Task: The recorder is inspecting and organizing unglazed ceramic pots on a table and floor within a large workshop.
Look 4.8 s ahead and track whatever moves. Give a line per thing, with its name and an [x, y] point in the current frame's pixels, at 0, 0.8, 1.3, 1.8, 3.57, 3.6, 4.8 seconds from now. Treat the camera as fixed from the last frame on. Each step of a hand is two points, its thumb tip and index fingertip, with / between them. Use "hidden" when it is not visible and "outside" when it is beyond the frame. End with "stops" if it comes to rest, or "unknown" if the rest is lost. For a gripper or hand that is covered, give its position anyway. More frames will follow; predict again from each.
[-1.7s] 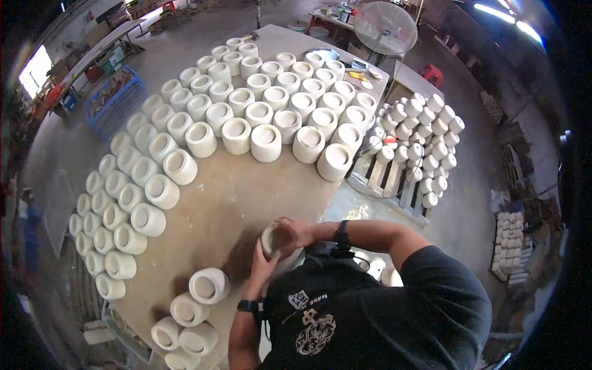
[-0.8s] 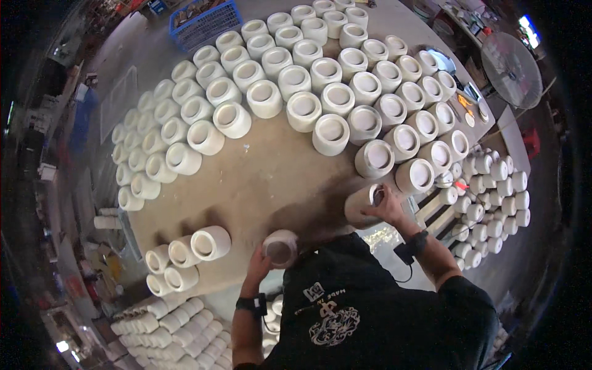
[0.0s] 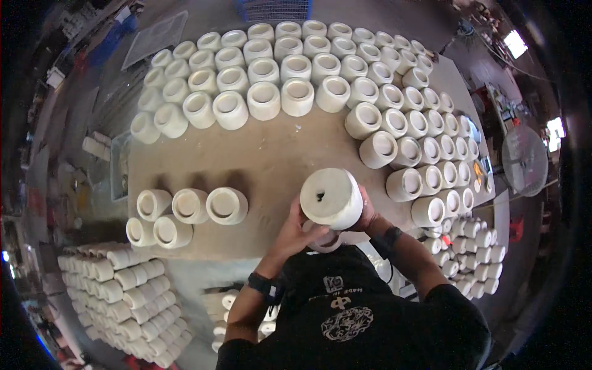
white unglazed ceramic pot: [331, 198] [283, 215] [264, 233] [213, 252] [205, 239] stops
white unglazed ceramic pot: [378, 149] [378, 149] [378, 149] [379, 150] [289, 185] [286, 188] [253, 178]
white ceramic pot with dark mark: [364, 120] [364, 120] [364, 120] [364, 120] [364, 120] [364, 120] [356, 140]
left hand: [327, 229]/[307, 192] [274, 219]/[284, 208] [262, 260]/[259, 240] [209, 266]/[210, 253] [277, 188]/[295, 180] [271, 188]/[293, 181] [288, 224]/[286, 221]
right hand: [357, 182]/[329, 185] [297, 232]/[288, 195] [318, 221]/[307, 190] [379, 178]/[391, 157] [320, 194]/[314, 196] [319, 197]/[314, 199] [368, 154]/[372, 152]

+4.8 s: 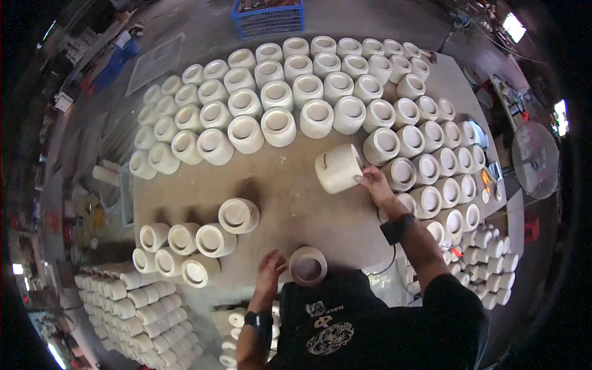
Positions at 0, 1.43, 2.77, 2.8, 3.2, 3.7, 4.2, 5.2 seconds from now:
white ceramic pot with dark mark: [339, 168] [282, 252] [288, 262] stops
white unglazed ceramic pot: [401, 205] [401, 205] [338, 216] [331, 214] [277, 202] [271, 203] stops
white unglazed ceramic pot: [431, 232] [431, 232] [431, 232] [431, 232] [431, 232] [431, 232] [424, 233] [410, 236]
left hand: [276, 256]/[277, 250] [275, 250]/[268, 241] [332, 252]/[307, 228] [324, 252]/[300, 231] [316, 252]/[301, 238] [236, 259]/[214, 249] [326, 254]/[319, 235] [393, 259]/[375, 221]
right hand: [355, 180]/[360, 177] [354, 243]/[356, 225] [360, 199]/[348, 198] [354, 200]/[345, 195] [288, 212]/[285, 201] [316, 226]/[307, 211] [411, 246]/[428, 232] [426, 225]/[406, 225]

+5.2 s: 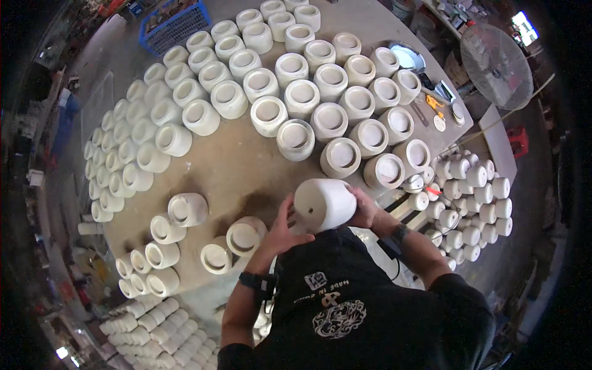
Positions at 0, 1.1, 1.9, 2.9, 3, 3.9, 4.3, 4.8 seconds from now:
white ceramic pot with dark mark: [217, 256] [217, 256] [220, 250] [272, 221] [266, 220] stops
white unglazed ceramic pot: [324, 204] [221, 189] [213, 193] stops
grayish blemished ceramic pot: [295, 140] [295, 140] [298, 139] [264, 182] [265, 189] [264, 186] [292, 191] [293, 191]
left hand: [312, 234]/[287, 197] [232, 198]/[215, 195] [244, 247]/[216, 247] [315, 219]/[312, 206] [311, 222]/[307, 208] [277, 236]/[251, 221] [305, 226]/[289, 195] [295, 220]/[280, 201]
right hand: [349, 185]/[329, 189] [237, 210]/[226, 176] [308, 155]/[306, 138] [297, 158]/[290, 155] [304, 158]/[291, 160] [284, 188]/[286, 175] [305, 206]/[297, 200] [339, 175]/[342, 161]

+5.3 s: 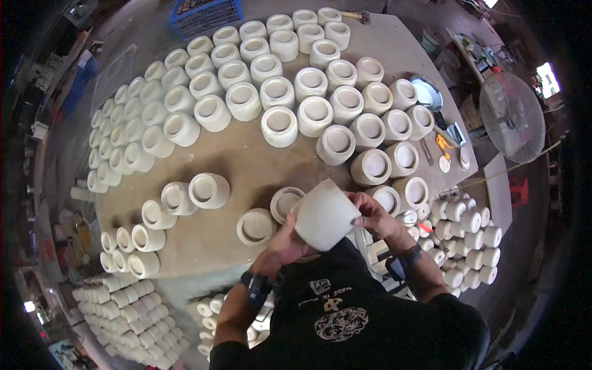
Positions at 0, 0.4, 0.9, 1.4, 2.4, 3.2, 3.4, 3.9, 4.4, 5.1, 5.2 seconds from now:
white ceramic pot with large chip: [326, 215] [272, 218] [229, 248] [211, 259] [198, 248] [296, 245] [341, 225] [329, 214] stops
white unglazed ceramic pot: [383, 201] [383, 201] [383, 201] [383, 201] [383, 201] [383, 201] [383, 201] [383, 201] [378, 201] [393, 212] [398, 207]
left hand: [294, 213]/[313, 208] [288, 246]/[253, 197] [226, 259]/[224, 217] [244, 274]/[221, 230] [243, 260]/[189, 233] [301, 264]/[282, 212] [297, 237]/[281, 207] [292, 237]/[284, 211] [290, 238]/[281, 211] [367, 245]/[352, 193] [377, 242]/[365, 184]
right hand: [353, 225]/[355, 212] [328, 227]/[324, 182] [287, 256]/[279, 195] [276, 265]/[258, 205] [228, 251]/[238, 206] [324, 232]/[323, 218] [339, 230]/[354, 220] [320, 226]/[322, 219] [367, 212]/[390, 183] [403, 204]/[378, 201] [403, 201]/[377, 198]

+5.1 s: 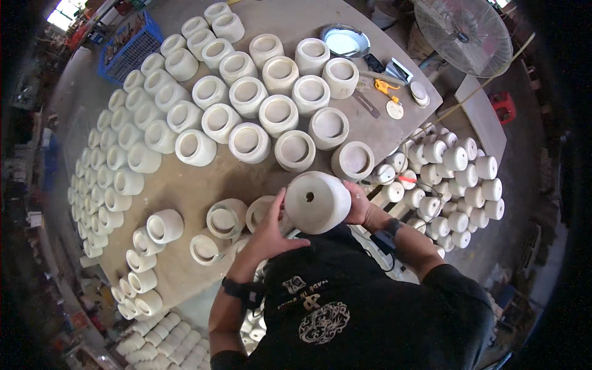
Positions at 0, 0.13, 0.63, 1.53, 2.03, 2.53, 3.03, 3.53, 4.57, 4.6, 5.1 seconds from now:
white unglazed ceramic pot: [316, 202] [317, 196] [283, 202] [174, 268] [167, 291] [167, 294] [167, 294] [160, 298] stops
white unglazed ceramic pot: [352, 161] [352, 161] [352, 161] [352, 161] [365, 149] [350, 194] [320, 218] [252, 254] [188, 289] [186, 295] [173, 311]
white unglazed ceramic pot: [295, 151] [295, 151] [295, 151] [295, 151] [295, 151] [295, 151] [295, 151] [295, 151] [295, 151] [295, 151] [311, 134]
left hand: [306, 240]/[275, 190] [318, 234]/[282, 177] [266, 205]/[275, 199] [168, 277]/[171, 250] [167, 306]/[167, 290] [166, 302]/[168, 293] [175, 296]/[175, 295] [237, 260]/[243, 224] [208, 304]/[184, 276] [201, 306]/[184, 276] [180, 308]/[175, 288]
right hand: [343, 180]/[318, 183] [342, 177]/[315, 180] [312, 228]/[291, 171] [338, 149]/[349, 114] [360, 149]/[382, 124] [360, 188]/[374, 173] [347, 192]/[325, 183] [294, 258]/[250, 200] [246, 270]/[208, 250] [244, 262]/[209, 237] [312, 150]/[316, 115]

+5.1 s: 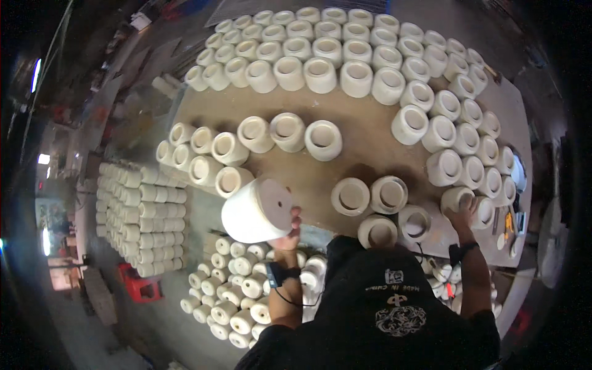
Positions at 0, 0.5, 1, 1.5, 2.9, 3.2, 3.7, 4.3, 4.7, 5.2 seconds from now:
white unglazed ceramic pot: [257, 210] [265, 182] [257, 178] [267, 181] stops
white unglazed ceramic pot: [457, 201] [450, 213] [451, 213] [402, 206] [287, 174] [299, 171] stops
pink-tinged chipped ceramic pot: [444, 167] [444, 167] [444, 167] [444, 167] [425, 169] [428, 176] [437, 183] [436, 194] [434, 194] [432, 187]
left hand: [258, 212]/[280, 193] [247, 186]/[255, 184] [249, 182]/[247, 179] [343, 206]/[340, 192] [275, 185]/[276, 185] [291, 209]/[289, 205] [421, 215]/[408, 177] [445, 219]/[440, 168] [446, 205]/[431, 168] [381, 204]/[388, 198]
right hand: [447, 211]/[470, 194] [451, 211]/[465, 208] [470, 220]/[456, 200] [400, 238]/[406, 193] [427, 172]/[433, 170] [446, 185]/[438, 180] [460, 196]/[450, 191] [449, 203]/[431, 202] [448, 206]/[433, 204] [461, 195]/[446, 194]

